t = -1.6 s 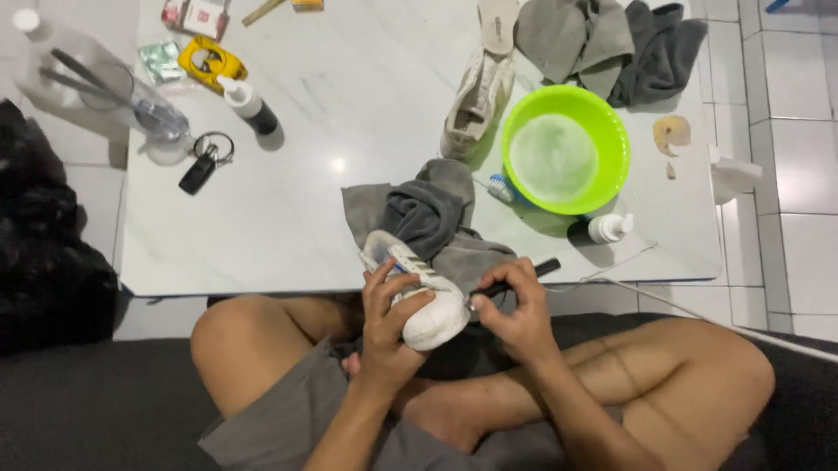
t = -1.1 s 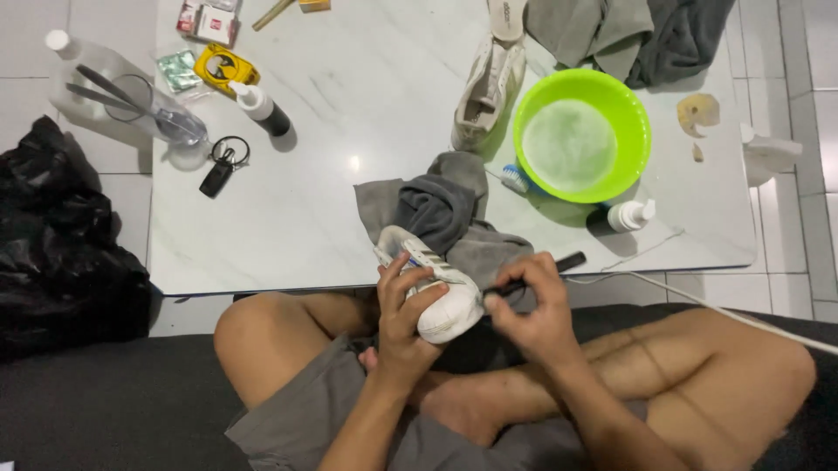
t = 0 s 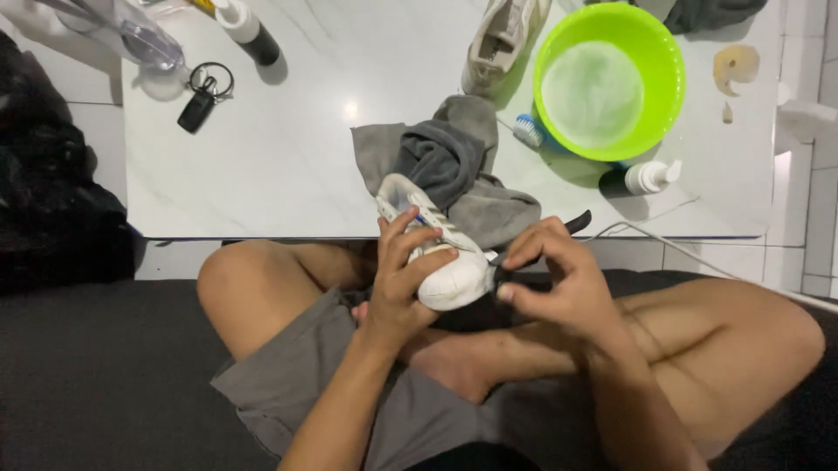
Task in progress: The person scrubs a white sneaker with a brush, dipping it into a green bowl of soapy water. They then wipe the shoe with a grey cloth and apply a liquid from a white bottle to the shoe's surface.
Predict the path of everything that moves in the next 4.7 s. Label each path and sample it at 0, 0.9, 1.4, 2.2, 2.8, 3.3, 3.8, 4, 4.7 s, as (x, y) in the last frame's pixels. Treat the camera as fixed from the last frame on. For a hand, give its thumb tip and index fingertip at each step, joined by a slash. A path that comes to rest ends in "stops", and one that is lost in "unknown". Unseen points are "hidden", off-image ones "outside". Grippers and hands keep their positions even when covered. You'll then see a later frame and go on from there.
black long-handled scrub brush: (538, 247) (568, 273) (575, 259) (572, 249) (574, 241) (558, 223) (564, 231) (552, 228) (557, 225)
left hand: (463, 281)/(456, 255) (461, 273)/(471, 251) (447, 278)/(462, 254) (485, 279)/(448, 245) (469, 267)/(466, 235) (475, 267)/(474, 239) (480, 275)/(481, 240) (479, 273)/(476, 242) (480, 276)/(485, 247)
right hand: (497, 292)/(510, 268) (490, 315)/(509, 293) (498, 291)/(511, 273) (498, 264)/(509, 247) (485, 272)/(506, 271) (492, 237)/(529, 247) (515, 236)/(533, 262) (515, 219)/(532, 245) (510, 224)/(531, 249)

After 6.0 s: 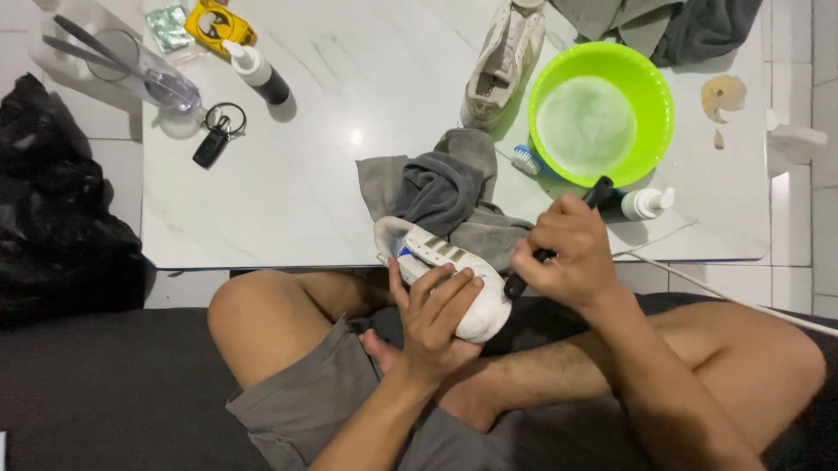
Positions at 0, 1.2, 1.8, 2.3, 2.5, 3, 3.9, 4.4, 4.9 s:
black long-handled scrub brush: (557, 239) (551, 245) (549, 254) (556, 249) (547, 262) (553, 253) (549, 258) (540, 264) (548, 272)
left hand: (491, 309)/(484, 280) (483, 302)/(472, 275) (482, 300)/(464, 273) (486, 306)/(464, 273) (483, 304)/(462, 272) (485, 305)/(465, 275) (484, 306)/(462, 275) (480, 308)/(468, 279) (481, 309)/(475, 282)
right hand: (521, 237)/(536, 258) (516, 235)/(532, 258) (506, 247)/(521, 276) (515, 240)/(527, 270) (503, 258)/(514, 288) (506, 247)/(520, 275) (502, 251)/(517, 280) (498, 259)/(515, 289) (504, 270)/(520, 298)

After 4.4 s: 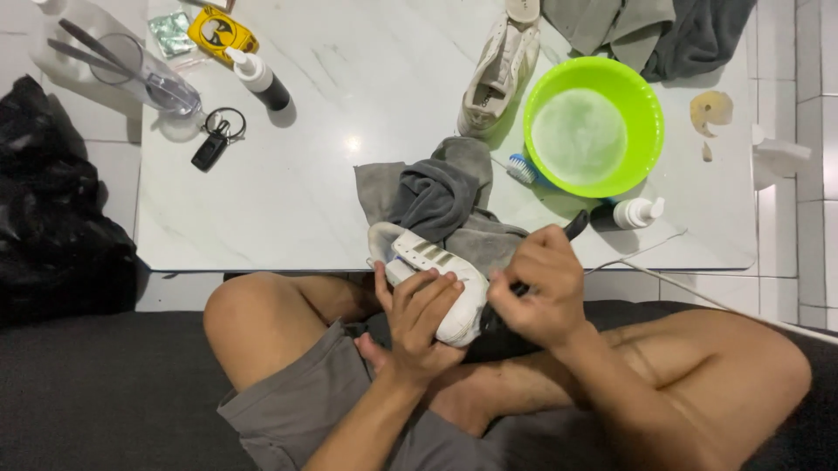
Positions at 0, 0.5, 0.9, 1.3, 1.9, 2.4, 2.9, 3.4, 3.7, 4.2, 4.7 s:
black long-handled scrub brush: (534, 270) (542, 278) (550, 255) (547, 264) (544, 274) (548, 274) (543, 278) (536, 278) (542, 257) stops
right hand: (493, 265)/(510, 294) (499, 276)/(515, 303) (512, 247)/(527, 270) (511, 257)/(525, 281) (502, 269)/(516, 294) (514, 263)/(527, 290) (503, 271)/(520, 298) (494, 270)/(510, 302) (508, 248)/(519, 274) (510, 246)/(522, 272) (513, 245)/(526, 271)

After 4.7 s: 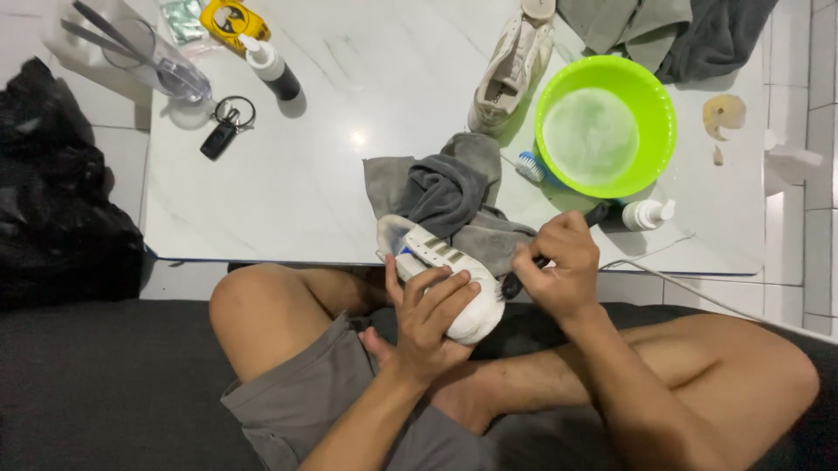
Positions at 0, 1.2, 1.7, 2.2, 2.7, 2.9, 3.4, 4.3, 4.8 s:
black long-handled scrub brush: (555, 249) (525, 252) (527, 258) (531, 263) (532, 268) (530, 259) (529, 260) (524, 261) (531, 257)
left hand: (482, 309)/(480, 286) (460, 323)/(449, 294) (459, 319)/(453, 294) (466, 317)/(454, 294) (458, 311)/(446, 287) (461, 310)/(445, 284) (467, 319)/(451, 293) (461, 320)/(455, 295) (468, 315)/(462, 293)
right hand: (522, 239)/(535, 266) (501, 243)/(514, 268) (500, 247)/(514, 271) (505, 249)/(521, 275) (503, 254)/(518, 282) (504, 246)/(516, 273) (500, 247)/(517, 273) (495, 251)/(511, 278) (503, 248)/(517, 274)

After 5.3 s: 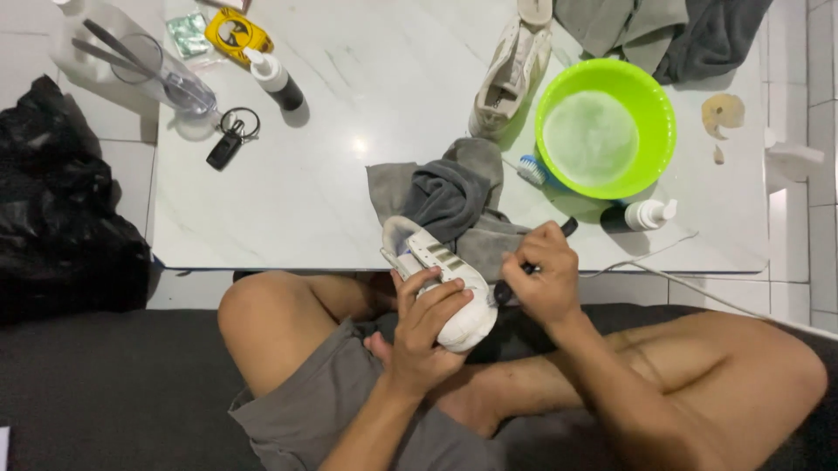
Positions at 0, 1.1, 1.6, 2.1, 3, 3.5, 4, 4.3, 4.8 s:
white sneaker with metallic stripes: (441, 283) (439, 283) (437, 282) (437, 282) (439, 282) (429, 276) (423, 271) (412, 262) (412, 266)
white sneaker with metallic stripes: (511, 79) (511, 79) (511, 79) (511, 79) (511, 79) (511, 79) (501, 71) (476, 75) (435, 141)
black long-handled scrub brush: (534, 262) (531, 288) (530, 286) (526, 297) (536, 278) (541, 207) (501, 93) (520, 86) (569, 109)
left hand: (472, 316)/(469, 296) (478, 324)/(465, 295) (477, 324)/(463, 295) (475, 320)/(470, 293) (477, 321)/(465, 293) (465, 315)/(445, 283) (460, 304)/(444, 278) (452, 295)/(435, 268) (448, 299)/(432, 270)
right hand: (508, 251)/(521, 274) (497, 276)/(513, 308) (499, 270)/(514, 299) (490, 283)/(507, 316) (510, 264)/(519, 289) (542, 192)/(530, 230) (477, 120)/(506, 99) (489, 88)/(502, 88) (541, 136)/(534, 134)

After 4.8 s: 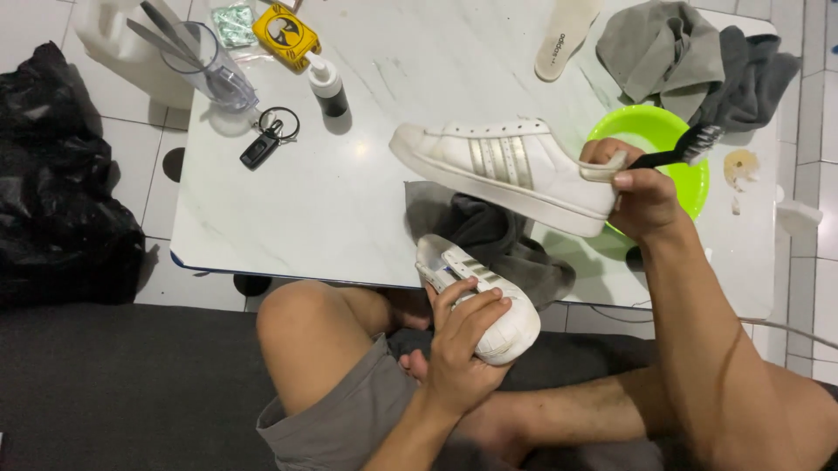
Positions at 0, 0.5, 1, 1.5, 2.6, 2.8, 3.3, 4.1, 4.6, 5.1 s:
white sneaker with metallic stripes: (481, 297) (479, 299) (478, 297) (474, 296) (472, 297) (476, 299) (497, 312) (511, 285) (498, 301) (489, 324)
white sneaker with metallic stripes: (508, 173) (514, 169) (523, 154) (527, 139) (501, 84) (512, 92) stops
black long-handled scrub brush: (651, 160) (653, 160) (610, 153) (607, 143) (571, 126) (581, 192) (605, 294) (661, 293) (660, 285) (647, 310)
left hand: (514, 334)/(507, 305) (519, 333)/(505, 305) (518, 332)/(505, 305) (514, 330)/(498, 303) (516, 334)/(497, 304) (516, 342)/(499, 313) (514, 360)/(497, 321) (548, 308)/(544, 276) (547, 315)/(533, 285) (533, 341)/(521, 312)
right hand: (619, 181)/(607, 177) (634, 174)/(608, 164) (594, 112)/(590, 149) (608, 98)/(601, 130) (542, 140)/(547, 111) (563, 172)/(555, 183) (588, 274)/(567, 276) (584, 310)/(621, 299) (583, 295)/(621, 290) (560, 343)/(605, 320)

